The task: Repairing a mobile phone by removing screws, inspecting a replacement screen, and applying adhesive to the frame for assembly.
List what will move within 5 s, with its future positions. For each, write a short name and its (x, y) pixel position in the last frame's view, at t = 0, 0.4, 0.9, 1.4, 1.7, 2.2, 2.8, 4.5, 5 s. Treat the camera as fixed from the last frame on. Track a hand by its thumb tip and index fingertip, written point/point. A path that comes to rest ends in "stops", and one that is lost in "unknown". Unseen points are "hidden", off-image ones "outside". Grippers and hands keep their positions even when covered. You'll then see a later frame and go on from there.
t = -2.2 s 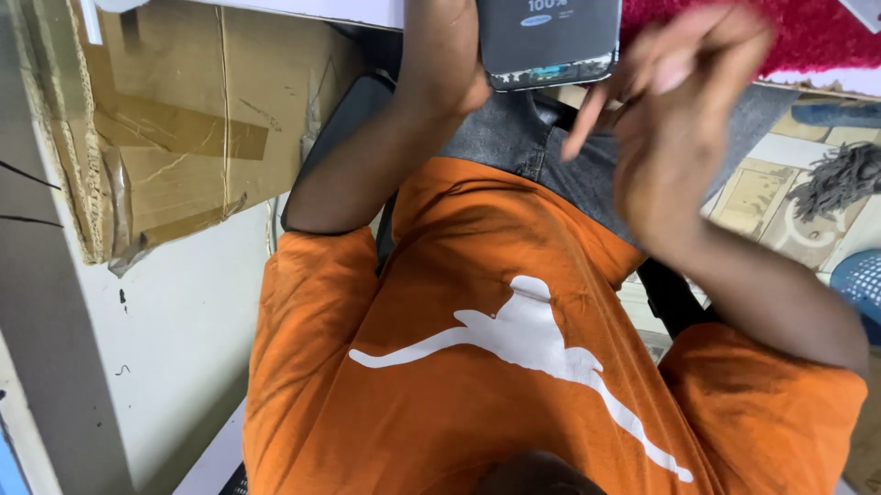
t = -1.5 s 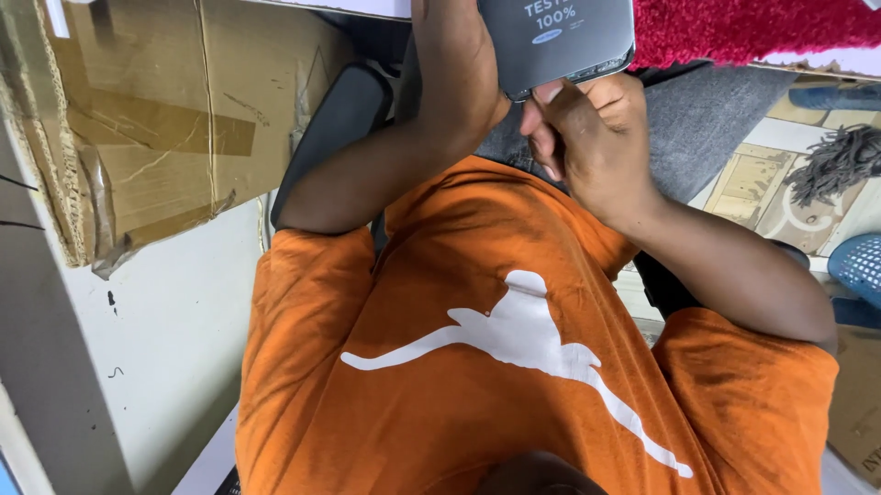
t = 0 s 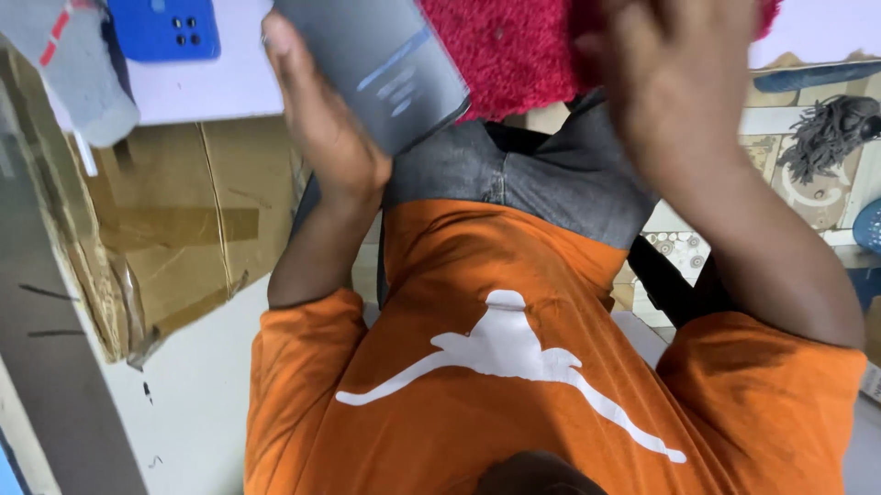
phone body with exposed metal frame: (379, 62) (393, 43) (476, 1) (471, 14) (453, 22) (416, 25) (404, 15) (510, 50) (510, 50)
replacement phone screen: (372, 58) (383, 41) outside outside outside outside (639, 11) (717, 3) (717, 3)
left hand: (284, 54)/(270, 3) (319, 61)/(329, 11) (461, 105)/(434, 11) (409, 61)/outside (385, 28)/outside (338, 34)/outside (325, 30)/outside (513, 209)/(554, 196) (501, 180)/(532, 171)

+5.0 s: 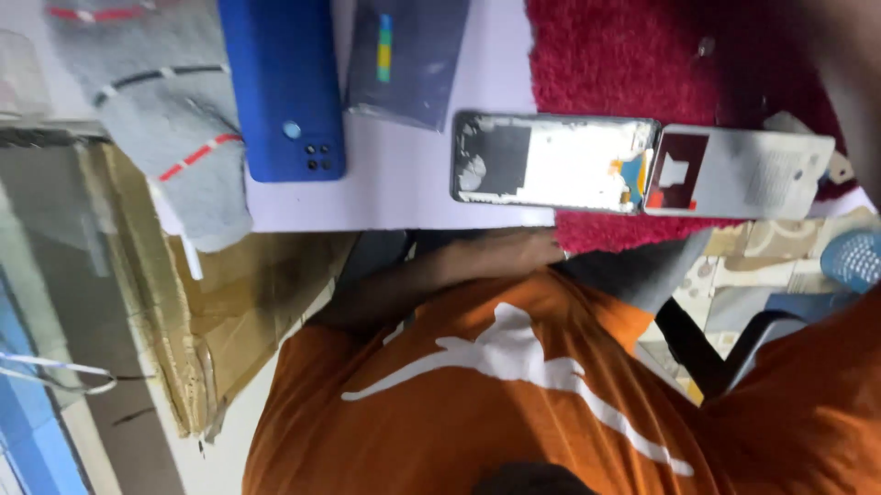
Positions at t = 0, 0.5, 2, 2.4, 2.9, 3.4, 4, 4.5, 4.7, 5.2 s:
glue tube with yellow collar: hidden (675, 115) (642, 295) (674, 295) (680, 267) (668, 359) (647, 325) (708, 291) (679, 260) (636, 252)
left hand: (555, 255)/(587, 251) (544, 257)/(559, 291) (544, 324)/(525, 300) (551, 277)/(557, 278) (568, 284)/(564, 267) (610, 370)/(604, 329) (601, 367)/(586, 313) (551, 280)/(505, 243) (534, 247)/(500, 211) (527, 223)/(523, 215)

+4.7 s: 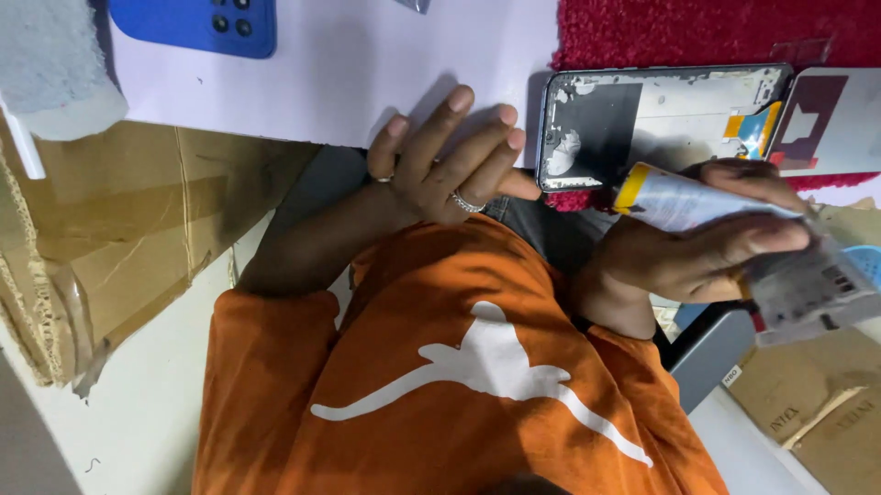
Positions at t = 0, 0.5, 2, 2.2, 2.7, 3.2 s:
glue tube with yellow collar: (743, 234) (696, 215) (693, 207) stops
left hand: (543, 190)/(514, 133) (541, 158)/(542, 144) (536, 155)/(539, 142) stops
right hand: (792, 241)/(767, 209) (732, 216)/(672, 173) (728, 201)/(663, 171) stops

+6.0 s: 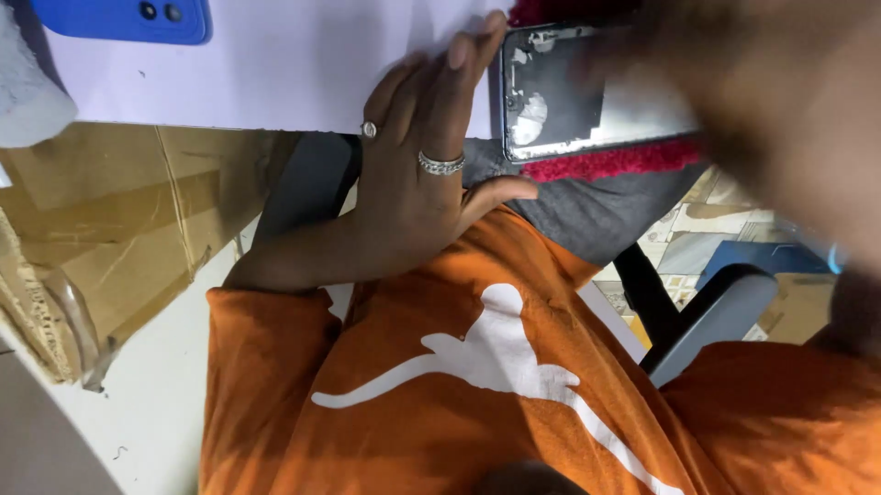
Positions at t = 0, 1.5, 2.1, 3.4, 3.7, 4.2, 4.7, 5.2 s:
phone body with exposed metal frame: (619, 85) (618, 63) (614, 65) (613, 84) (613, 83) (613, 86) (606, 99) (612, 101)
flat metal blade: hidden hidden hidden (548, 224) (538, 200) (567, 195) hidden hidden
left hand: (557, 204)/(466, 58) (522, 196)/(492, 23) (539, 191)/(494, 24) (503, 140)/(489, 29) (508, 159)/(488, 33) (517, 156)/(488, 33) (503, 205)/(477, 52) (513, 212)/(478, 41)
right hand: (619, 103)/(560, 84) (540, 140)/(522, 146) (531, 147)/(516, 143) (516, 161)/(530, 168) (522, 168)/(525, 152) (540, 165)/(542, 172) (598, 363)/(615, 301) (646, 226)/(588, 212)

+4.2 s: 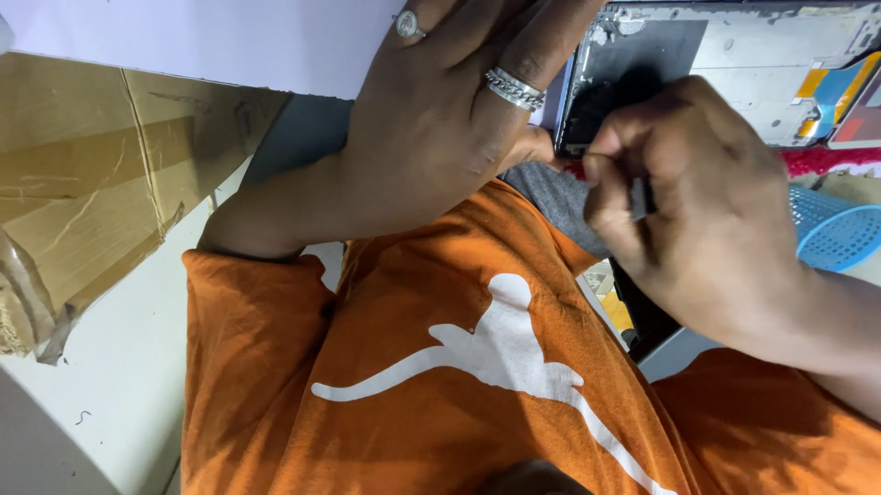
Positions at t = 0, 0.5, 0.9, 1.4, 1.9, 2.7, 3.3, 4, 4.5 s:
phone body with exposed metal frame: (713, 74) (702, 90) (714, 93) (731, 101) (719, 100) (738, 75) (738, 70) (739, 72) (735, 76)
left hand: (567, 138)/outside (541, 191)/(577, 13) (556, 203)/outside (578, 208)/outside (576, 210)/(599, 1) (565, 197)/outside (574, 186)/outside (575, 187)/outside (577, 201)/outside
right hand: (609, 157)/(613, 166) (624, 368)/(647, 306) (698, 232)/(640, 212) unknown

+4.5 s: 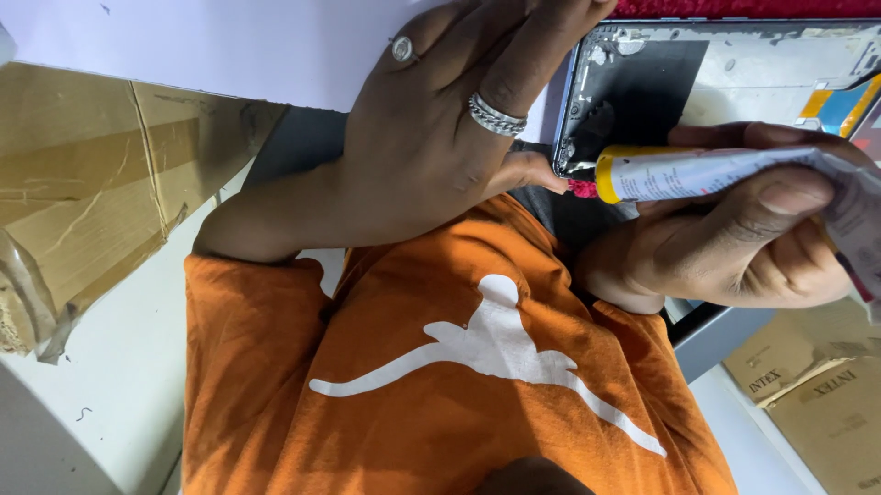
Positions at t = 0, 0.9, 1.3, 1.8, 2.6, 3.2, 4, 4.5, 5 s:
phone body with exposed metal frame: (716, 91) (720, 94) (723, 95) (721, 96) (727, 98) (732, 96) (739, 99) stops
glue tube with yellow collar: (741, 170) (759, 171) (766, 170) (767, 173) (783, 173) (783, 172) (787, 176) (790, 181) (811, 172)
left hand: (565, 208)/(593, 12) (573, 191)/(576, 21) (589, 190)/(582, 20) (587, 192)/(578, 19) (592, 206)/(559, 7) (589, 202)/(553, 6) (568, 197)/(553, 2) (575, 193)/outside (578, 191)/outside
right hand: (821, 192)/(742, 167) (843, 189)/(757, 162) (845, 188)/(780, 166) (855, 188)/(768, 164) outside/(780, 161) (876, 191)/(800, 156) outside/(807, 172) (757, 197)/(823, 157) outside/(869, 139)

